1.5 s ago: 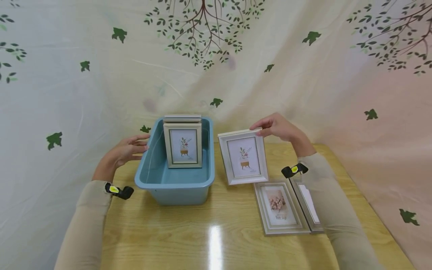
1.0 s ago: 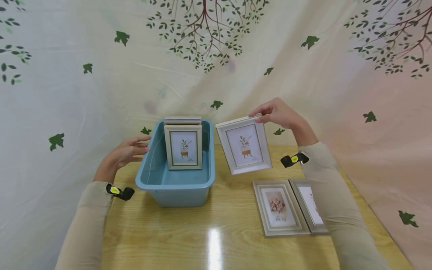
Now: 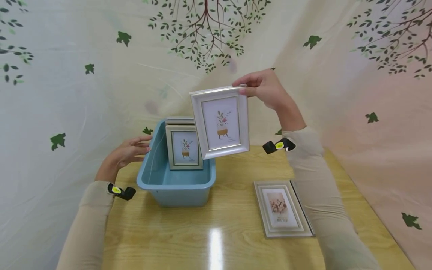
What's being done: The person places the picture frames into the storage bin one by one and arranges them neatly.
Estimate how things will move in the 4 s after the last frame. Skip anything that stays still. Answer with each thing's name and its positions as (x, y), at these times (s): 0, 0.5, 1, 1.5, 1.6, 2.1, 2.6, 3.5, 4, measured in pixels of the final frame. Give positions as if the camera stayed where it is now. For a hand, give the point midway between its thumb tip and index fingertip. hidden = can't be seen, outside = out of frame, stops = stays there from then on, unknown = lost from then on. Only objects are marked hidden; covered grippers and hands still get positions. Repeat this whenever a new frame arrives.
silver picture frame with potted plant print: (221, 123) (197, 123) (188, 128) (189, 135) (189, 136) (189, 145) (189, 150) (187, 154) (185, 154)
right hand: (237, 88) (216, 91) (207, 100) (206, 110) (206, 112) (204, 123) (203, 130) (200, 135) (197, 134)

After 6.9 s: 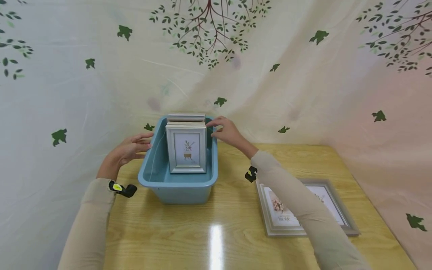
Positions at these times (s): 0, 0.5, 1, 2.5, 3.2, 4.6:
cream picture frame with pink bouquet print: (280, 206) (280, 206) (280, 206) (280, 206) (287, 205) (278, 194)
right hand: (210, 131) (231, 141) (254, 158) (283, 182) (284, 183) (278, 171)

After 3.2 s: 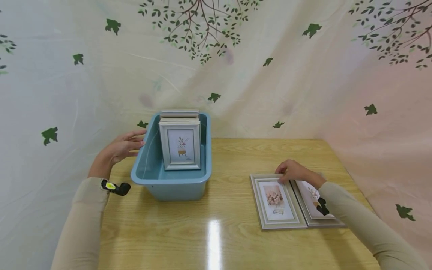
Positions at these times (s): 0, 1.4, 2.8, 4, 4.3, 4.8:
cream picture frame with pink bouquet print: (277, 201) (269, 190) (269, 184) (262, 171) (261, 170) (260, 166)
right hand: (278, 178) (273, 166) (275, 155) (275, 143) (275, 142) (274, 139)

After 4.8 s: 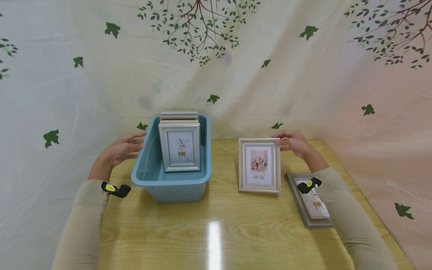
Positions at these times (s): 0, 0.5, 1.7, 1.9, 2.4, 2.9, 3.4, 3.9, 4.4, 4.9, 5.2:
cream picture frame with pink bouquet print: (259, 166) (256, 160) (242, 139) (238, 133) (231, 125) (223, 118) (203, 119) (186, 124) (179, 132) (182, 134) (183, 139)
right hand: (273, 140) (272, 135) (259, 110) (256, 102) (246, 91) (238, 82) (220, 83) (205, 91) (197, 99) (201, 104) (201, 111)

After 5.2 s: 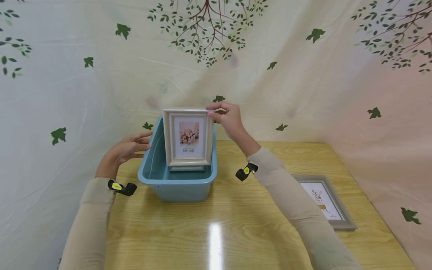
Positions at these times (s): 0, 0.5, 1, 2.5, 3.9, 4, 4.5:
cream picture frame with pink bouquet print: (189, 138) (189, 145) (188, 150) (187, 154) (185, 151) stops
right hand: (208, 111) (207, 121) (205, 127) (203, 139) (200, 132) stops

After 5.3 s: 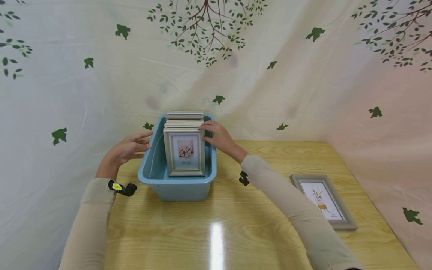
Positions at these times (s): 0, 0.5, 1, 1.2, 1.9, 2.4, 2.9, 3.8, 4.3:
right hand: (201, 134) (201, 134) (202, 134) (202, 134) (211, 133) (233, 138) (262, 146) (308, 168) (320, 175)

